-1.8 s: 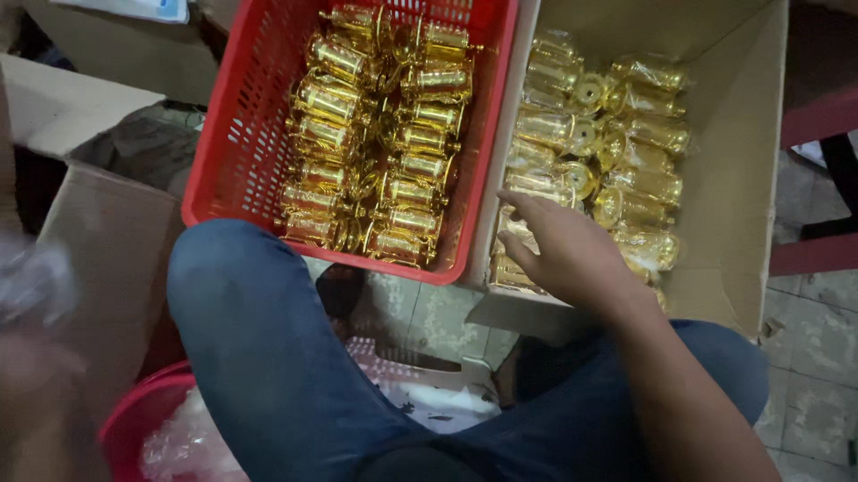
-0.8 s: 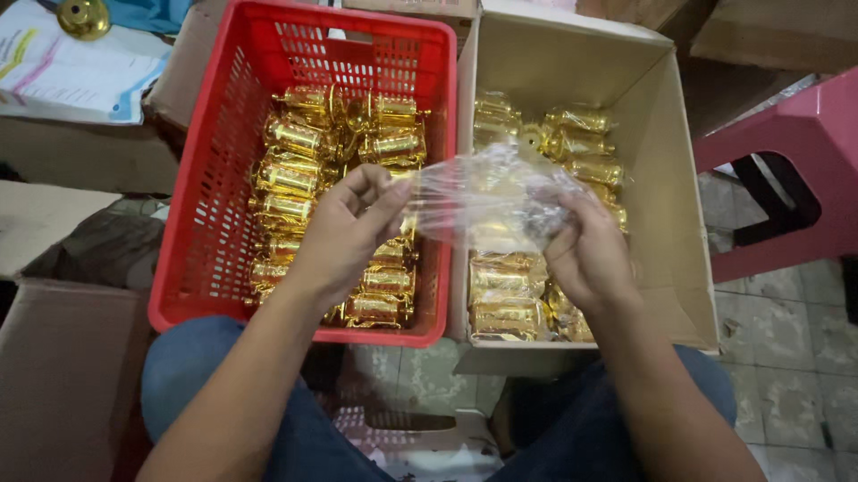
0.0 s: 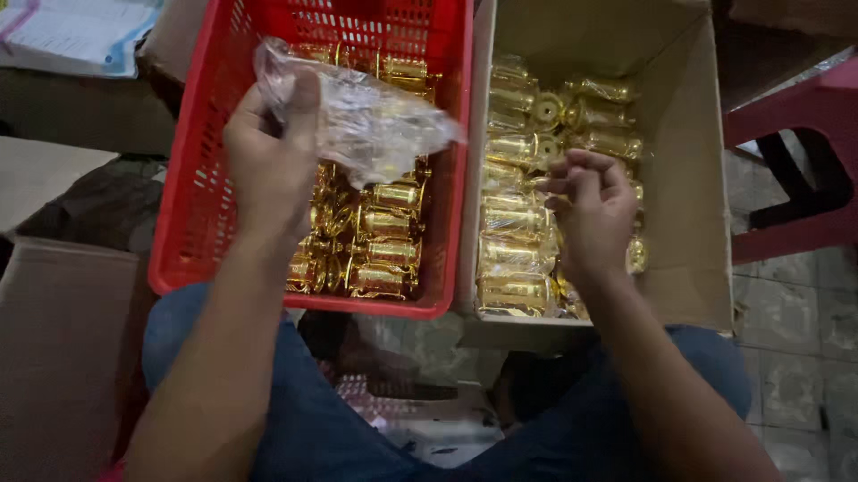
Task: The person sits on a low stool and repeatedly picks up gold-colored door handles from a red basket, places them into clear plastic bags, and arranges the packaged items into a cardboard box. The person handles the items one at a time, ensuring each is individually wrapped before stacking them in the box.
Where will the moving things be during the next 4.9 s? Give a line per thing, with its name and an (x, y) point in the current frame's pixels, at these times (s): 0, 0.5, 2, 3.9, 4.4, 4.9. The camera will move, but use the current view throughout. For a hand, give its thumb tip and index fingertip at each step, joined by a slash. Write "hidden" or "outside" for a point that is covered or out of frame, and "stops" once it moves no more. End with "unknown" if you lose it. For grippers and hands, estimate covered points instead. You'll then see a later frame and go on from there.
clear plastic bag: (362, 118) (438, 193) (237, 123) (99, 74) (185, 30) (473, 82)
gold cup-shaped door handle: hidden hidden hidden hidden (324, 141) (465, 182)
left hand: (309, 75)/(306, 123) (458, 189)/(420, 208) (136, 149)/(58, 66) (127, 111)/(75, 119) (281, 98)/(156, 24) (486, 229)/(418, 90)
right hand: (574, 172)/(569, 160) (458, 243)/(447, 225) (399, 218)/(396, 211) (338, 176)/(328, 133) (384, 159)/(403, 172) (530, 188)/(528, 155)

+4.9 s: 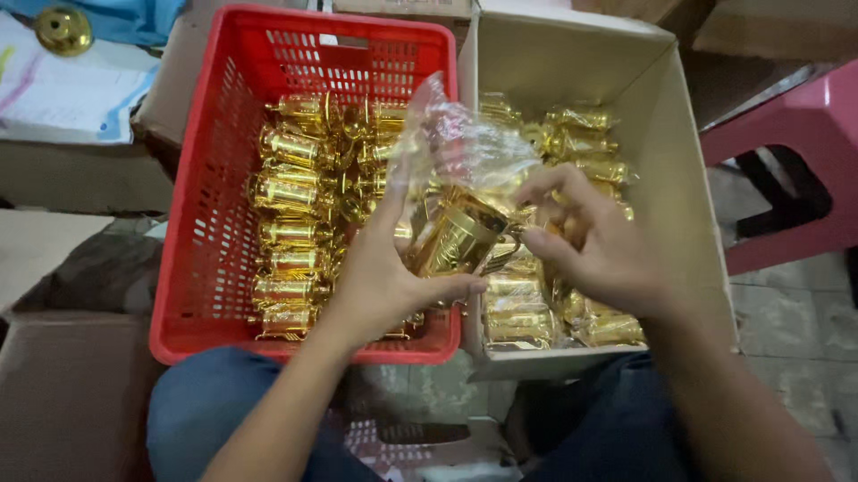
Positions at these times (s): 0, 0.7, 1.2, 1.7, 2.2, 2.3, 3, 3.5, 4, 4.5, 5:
clear plastic bag: (463, 145) (471, 177) (466, 171) (452, 168) (431, 153) (429, 159) (403, 145) (392, 141) (391, 139) (422, 180) (415, 205)
gold cup-shaped door handle: (463, 238) (500, 281) (495, 277) (483, 264) (477, 255) (478, 247) (452, 237) (447, 240) (454, 239) (478, 250) (546, 174)
left hand: (489, 286)/(409, 152) (525, 317)/(470, 196) (517, 321)/(438, 180) (511, 298)/(448, 196) (500, 290)/(430, 253) (499, 286)/(428, 238) (478, 265)/(409, 213) (471, 265)/(416, 216) (477, 259)/(425, 195) (453, 223)/(434, 201) (406, 234)/(386, 174)
right hand: (528, 241)/(521, 207) (545, 254)/(499, 209) (524, 243)/(480, 217) (514, 214)/(476, 205) (514, 195)/(482, 205) (521, 191)/(480, 201) (500, 216)/(484, 192) (495, 242)/(480, 219) (493, 235)/(482, 221) (492, 228)/(489, 205) (562, 174)/(596, 138)

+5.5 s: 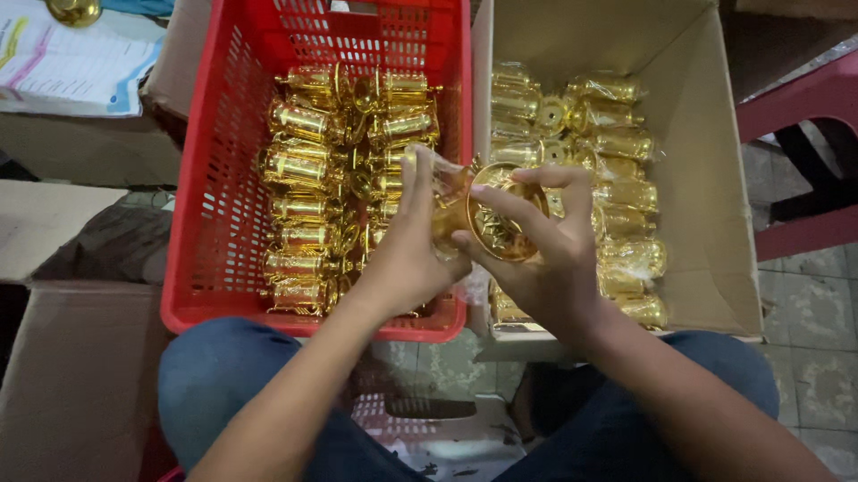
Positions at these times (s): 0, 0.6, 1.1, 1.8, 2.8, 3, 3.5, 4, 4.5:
clear plastic bag: (442, 181) (453, 191) (524, 175) (544, 223) (530, 156) (522, 170) (500, 224) (500, 228) (523, 229)
gold cup-shaped door handle: (496, 214) (464, 199) (487, 176) (498, 251) (531, 177) (520, 187) (494, 244) (481, 258) (487, 256)
left hand: (475, 262)/(419, 143) (478, 254)/(516, 192) (531, 288)/(551, 254) (466, 217)/(481, 187) (466, 238)/(465, 194) (464, 224)/(460, 195) (484, 225)/(458, 180) (488, 240)/(472, 172) (466, 250)/(480, 194)
right hand: (462, 233)/(482, 193) (472, 228)/(479, 189) (539, 167)/(565, 133) (527, 226)/(513, 180) (568, 171)/(579, 95) (566, 195)/(561, 123) (517, 223)/(508, 168) (498, 244)/(484, 182) (532, 222)/(533, 171)

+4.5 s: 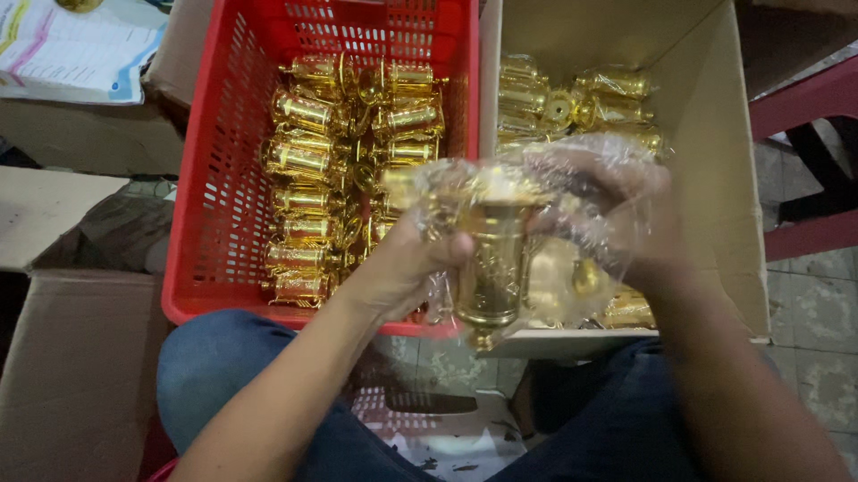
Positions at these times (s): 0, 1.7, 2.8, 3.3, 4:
clear plastic bag: (530, 228) (484, 174) (475, 141) (464, 193) (513, 203)
gold cup-shaped door handle: (492, 254) (456, 217) (475, 173) (467, 207) (493, 238)
left hand: (472, 249)/(486, 190) (466, 192)/(461, 170) (412, 175)/(416, 150) (441, 195)/(437, 157) (458, 220)/(456, 203)

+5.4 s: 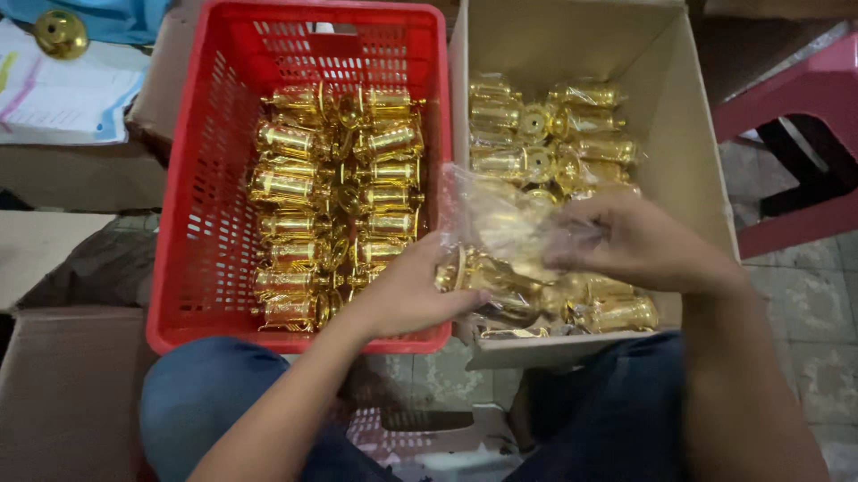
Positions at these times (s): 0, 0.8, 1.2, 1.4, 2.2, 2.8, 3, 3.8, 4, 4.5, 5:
clear plastic bag: (499, 241) (514, 301) (497, 272) (487, 266) (482, 215) (479, 226) (467, 212) (446, 267) (451, 272) (454, 280) (454, 279)
gold cup-shaped door handle: (493, 287) (504, 347) (483, 312) (469, 307) (471, 257) (457, 264) (468, 268) (448, 281) (451, 285) (454, 296) (452, 294)
left hand: (491, 298)/(489, 238) (489, 354)/(500, 301) (467, 323)/(476, 274) (443, 311)/(452, 257) (443, 225)/(449, 202) (406, 195)/(435, 208) (401, 190)/(426, 201) (398, 196)/(416, 214) (408, 196)/(428, 220) (443, 216)/(454, 235) (463, 260)/(465, 234)
right hand: (553, 263)/(540, 213) (519, 221)/(522, 209) (514, 256)/(508, 225) (512, 262)/(505, 245) (550, 154)/(508, 165) (609, 146)/(572, 134) (510, 197)/(496, 245) (474, 232)/(437, 232) (472, 221)/(441, 232) (474, 220)/(483, 222) (470, 224)/(470, 234)

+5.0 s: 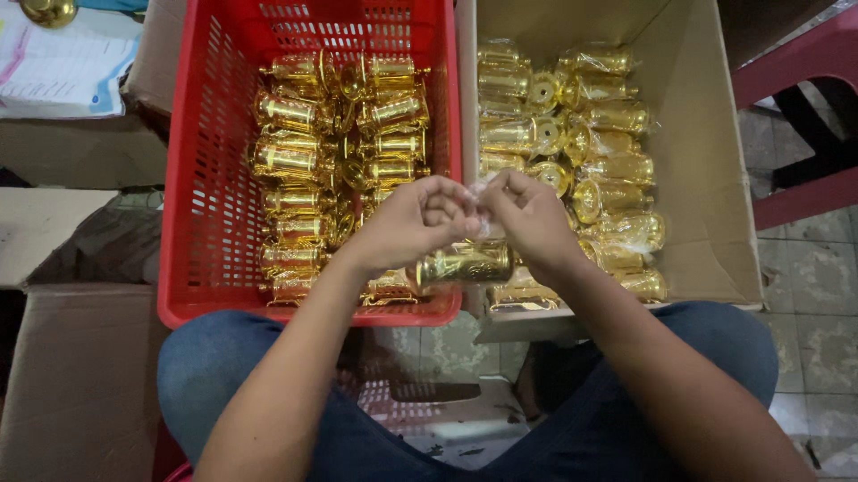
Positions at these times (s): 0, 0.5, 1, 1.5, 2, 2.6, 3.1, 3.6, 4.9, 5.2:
clear plastic bag: (465, 249) (471, 261) (478, 256) (474, 253) (483, 222) (471, 213) (469, 215) (468, 227) (467, 254) (464, 246)
gold cup-shaped door handle: (463, 264) (471, 271) (478, 266) (474, 264) (486, 230) (471, 224) (467, 225) (464, 243) (469, 267) (467, 270)
left hand: (475, 229)/(476, 203) (486, 241)/(480, 219) (477, 220)/(457, 220) (471, 195)/(456, 212) (484, 207)/(473, 219) (465, 190)/(450, 208) (467, 190)/(453, 205) (462, 196)/(456, 212) (449, 200)/(442, 220) (454, 191)/(444, 206)
right hand: (481, 193)/(481, 203) (464, 218)/(483, 217) (483, 229)/(467, 225) (470, 215)/(477, 216) (476, 170)/(475, 164) (464, 207)/(454, 197) (475, 197)/(462, 178) (468, 233)/(467, 177) (467, 218)/(458, 207) (465, 240)/(450, 223)

